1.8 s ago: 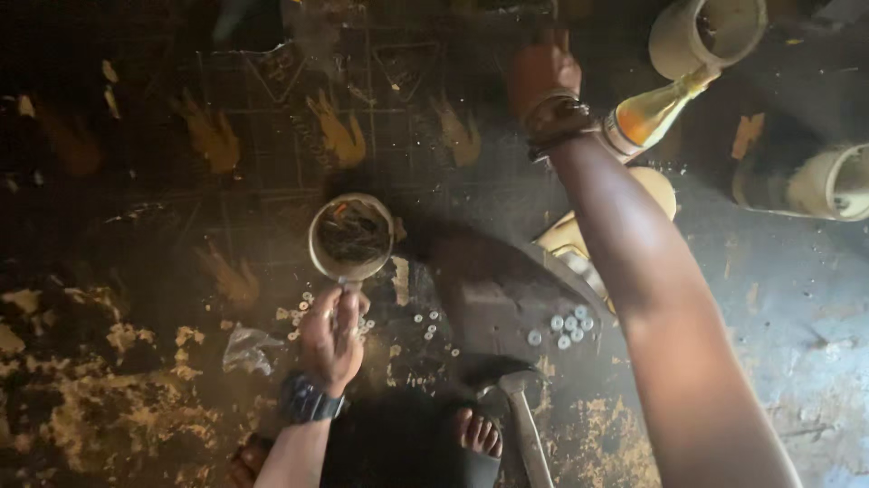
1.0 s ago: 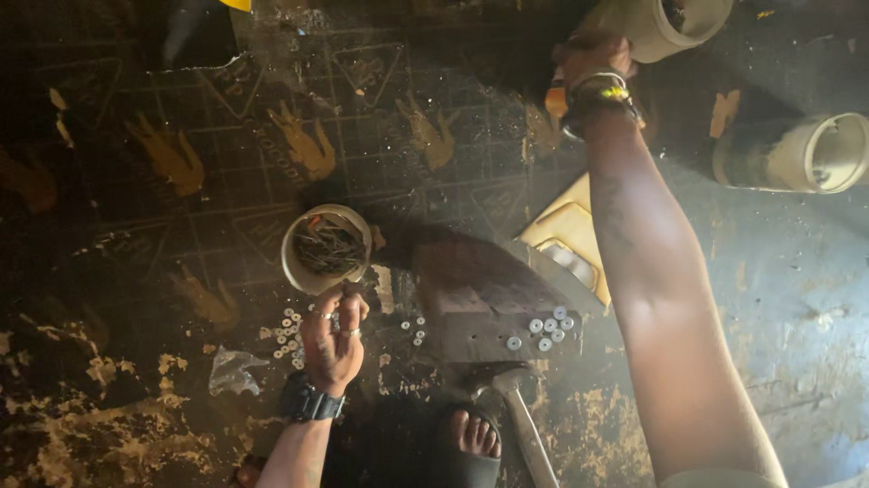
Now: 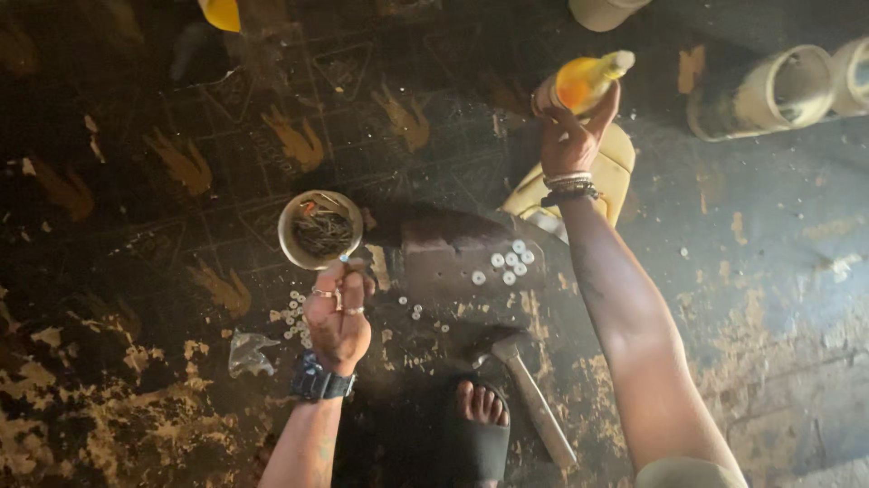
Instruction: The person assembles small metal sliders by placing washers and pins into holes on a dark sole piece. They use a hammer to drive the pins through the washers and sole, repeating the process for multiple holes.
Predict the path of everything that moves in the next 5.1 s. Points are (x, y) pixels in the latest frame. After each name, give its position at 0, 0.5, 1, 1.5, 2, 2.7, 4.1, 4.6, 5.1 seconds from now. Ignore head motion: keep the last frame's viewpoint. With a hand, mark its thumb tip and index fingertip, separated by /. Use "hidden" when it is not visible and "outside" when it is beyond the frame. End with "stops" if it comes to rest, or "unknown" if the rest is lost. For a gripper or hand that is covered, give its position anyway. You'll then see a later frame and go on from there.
claw hammer: (523, 380) (523, 380) (523, 380) (523, 380) (523, 380) (523, 380) (519, 367) (533, 370) (551, 369)
thin metal punch: (345, 263) (436, 302) (477, 325) (359, 296) (363, 272) (423, 284) (466, 246) (459, 251) (460, 234)
left hand: (351, 273)/(359, 263) (440, 299)/(441, 293) (475, 332)/(470, 324) (331, 268)/(332, 264) (368, 272)/(382, 267) (425, 289)/(429, 279) (460, 255)/(468, 250) (458, 257)/(460, 254) (453, 246)/(460, 235)
right hand: (544, 105)/(548, 92) (543, 343)/(553, 335) (461, 347)/(445, 337) (450, 378)/(450, 394) (453, 318)/(453, 305) (445, 316)/(443, 303) (520, 404)/(533, 367) (527, 407)/(541, 388) (542, 407)/(552, 380)

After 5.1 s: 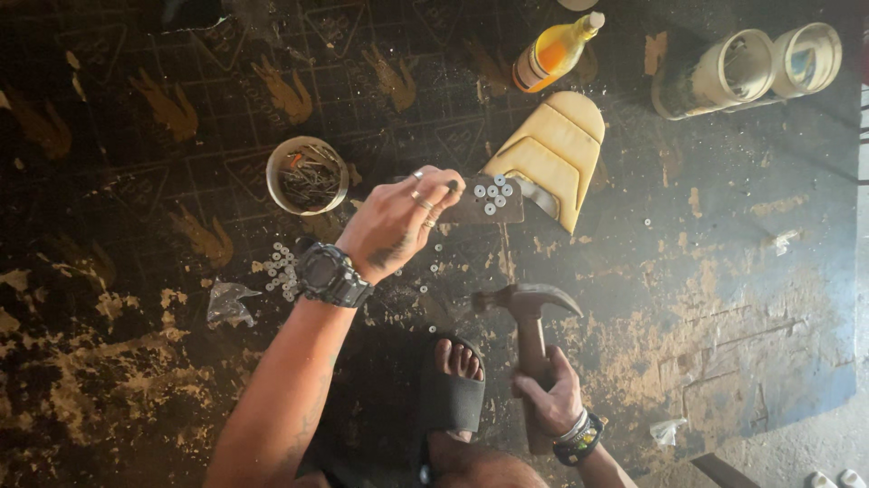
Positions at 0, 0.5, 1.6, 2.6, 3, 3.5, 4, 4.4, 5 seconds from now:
claw hammer: (531, 336) (598, 301) (556, 258) (567, 282) (542, 299) (543, 331) (639, 281) (627, 279) (620, 273)
thin metal punch: (452, 187) (466, 199) (468, 208) (465, 212) (443, 212) (447, 212) (470, 213) (488, 171) (492, 175)
left hand: (445, 200)/(452, 184) (451, 211)/(464, 200) (450, 203)/(460, 200) (456, 219)/(453, 200) (439, 206)/(436, 192) (442, 210)/(439, 196) (458, 232)/(463, 216) (483, 184)/(486, 163) (490, 188)/(490, 171)
right hand: (522, 377)/(531, 354) (591, 322)/(596, 283) (557, 305)/(570, 242) (546, 312)/(550, 255) (545, 305)/(556, 249) (543, 309)/(544, 262) (603, 316)/(630, 257) stops

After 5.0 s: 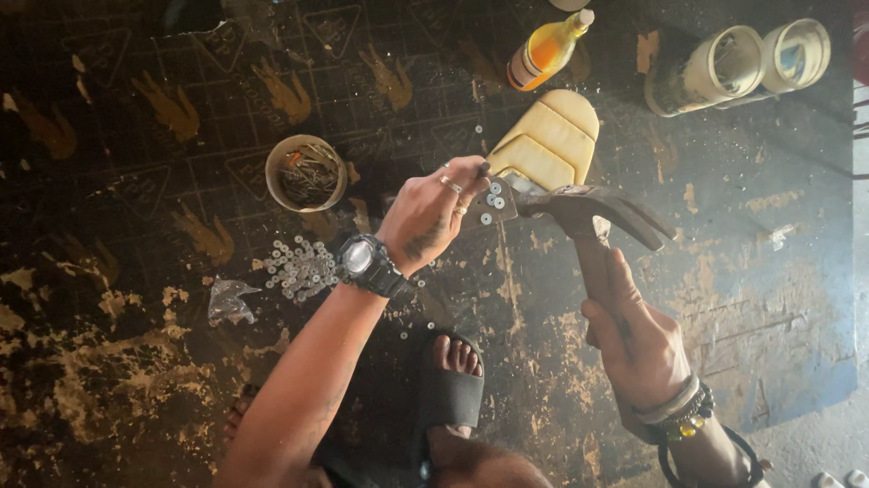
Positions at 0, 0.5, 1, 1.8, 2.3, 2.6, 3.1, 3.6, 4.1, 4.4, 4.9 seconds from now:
claw hammer: (591, 247) (589, 245) (575, 247) (576, 246) (535, 255) (591, 240) (628, 236) (624, 235) (615, 227) (674, 232) (633, 233)
thin metal punch: (483, 171) (491, 191) (481, 197) (483, 188) (454, 207) (489, 209) (493, 206) (485, 191) (484, 190) (496, 204) (478, 192)
left hand: (482, 184)/(480, 167) (482, 209)/(491, 191) (472, 216)/(487, 202) (479, 203)/(485, 187) (453, 208)/(450, 190) (485, 217)/(487, 203) (495, 218)/(494, 198) (480, 202)/(481, 186) (479, 205)/(483, 188) (481, 215)/(491, 197) (475, 204)/(477, 193)
right hand: (592, 309)/(617, 250) (591, 309)/(615, 250) (607, 310)/(587, 278) (583, 312)/(603, 247) (546, 317)/(551, 258) (589, 296)/(613, 237) (618, 299)/(658, 239) (615, 297)/(652, 236) (611, 297)/(643, 229) (619, 308)/(652, 249) (641, 305)/(672, 252)

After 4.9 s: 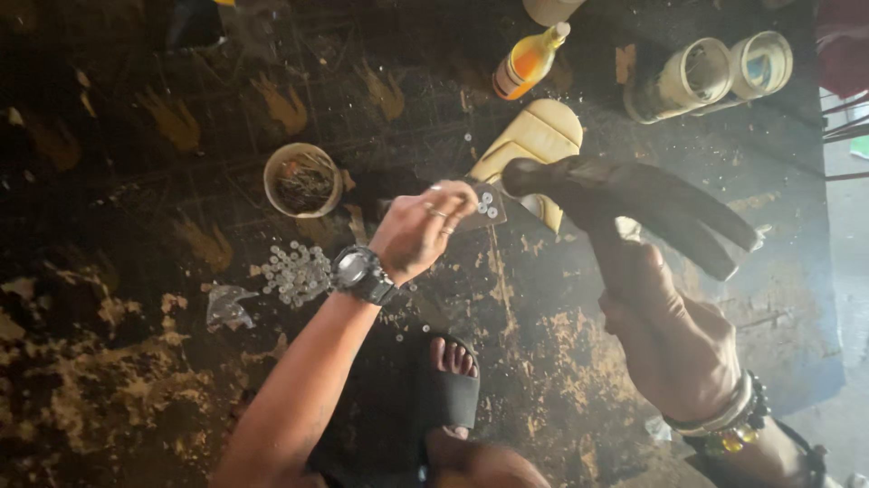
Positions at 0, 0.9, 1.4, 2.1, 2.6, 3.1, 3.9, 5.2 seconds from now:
claw hammer: (614, 230) (523, 239) (535, 246) (585, 234) (581, 235) (575, 232) (543, 236) (607, 207)
thin metal punch: (468, 198) (442, 203) (448, 198) (483, 187) (460, 195) (460, 203) (464, 196) (465, 196)
left hand: (466, 210)/(467, 199) (436, 194)/(438, 183) (441, 196)/(444, 180) (479, 201)/(477, 186) (453, 206)/(460, 193) (460, 213)/(462, 197) (459, 213)/(466, 203) (461, 205)/(466, 195)
right hand: (625, 299)/(649, 245) (537, 301)/(542, 247) (541, 301)/(548, 251) (584, 298)/(610, 236) (584, 298)/(610, 236) (578, 297)/(603, 234) (572, 278)/(555, 252) (611, 291)/(646, 215)

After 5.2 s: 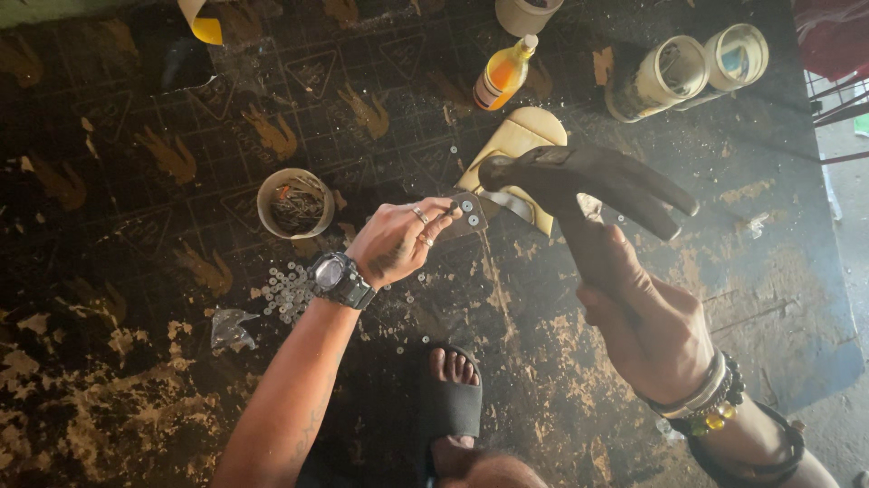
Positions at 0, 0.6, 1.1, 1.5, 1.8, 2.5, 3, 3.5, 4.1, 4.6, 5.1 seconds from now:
claw hammer: (581, 214) (544, 235) (537, 235) (578, 227) (538, 239) (516, 331) (513, 340) (515, 340) (518, 339) (596, 264) (620, 249)
thin metal punch: (449, 211) (450, 216) (449, 215) (456, 217) (455, 213) (449, 217) (412, 203) (463, 199) (466, 207) (480, 214) (486, 212)
left hand: (446, 220)/(450, 210) (447, 226)/(447, 217) (434, 228)/(445, 221) (439, 229)/(446, 217) (435, 235)/(448, 225) (440, 228)/(448, 217) (414, 207)/(421, 192) (459, 210)/(469, 196) (456, 218)/(468, 206) (460, 228)/(477, 211) (463, 226)/(478, 217)
right hand: (592, 296)/(617, 221) (563, 306)/(573, 247) (563, 309)/(569, 245) (561, 287)/(554, 229) (565, 303)/(564, 245) (510, 358)/(524, 319) (506, 359)/(524, 320) (506, 360)/(525, 321) (508, 358)/(528, 319) (591, 321)/(607, 276) (590, 297)/(590, 255)

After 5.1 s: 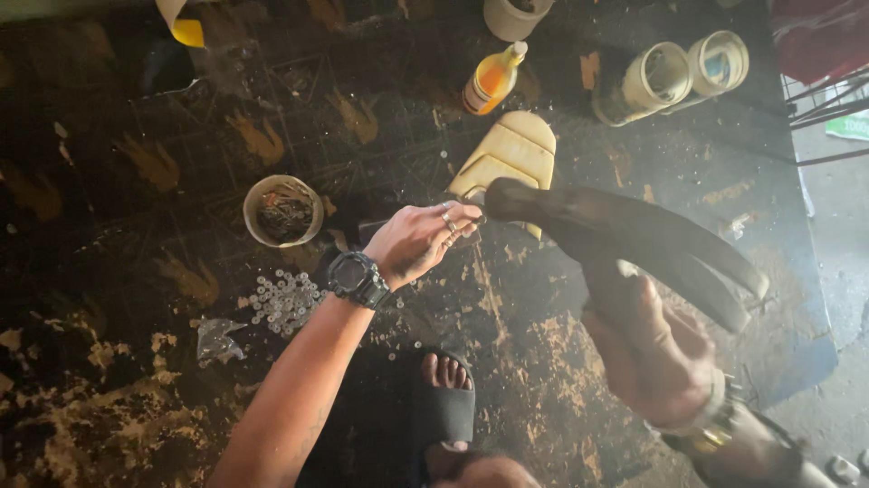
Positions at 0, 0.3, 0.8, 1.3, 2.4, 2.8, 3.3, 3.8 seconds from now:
claw hammer: (611, 258) (582, 235) (562, 256) (561, 260) (569, 257) (566, 257) (567, 255) (646, 241)
left hand: (453, 233)/(469, 224) (462, 234)/(470, 219) (459, 228)/(482, 200) (460, 219)/(459, 198) (465, 232)/(468, 221) (463, 229)/(466, 218) (461, 226)/(464, 214) (458, 232)/(470, 219)
right hand: (582, 305)/(581, 265) (582, 309)/(608, 247) (566, 319)/(586, 256) (565, 324)/(583, 260) (569, 321)/(591, 259) (567, 321)/(590, 260) (569, 320)/(592, 255) (610, 303)/(648, 256)

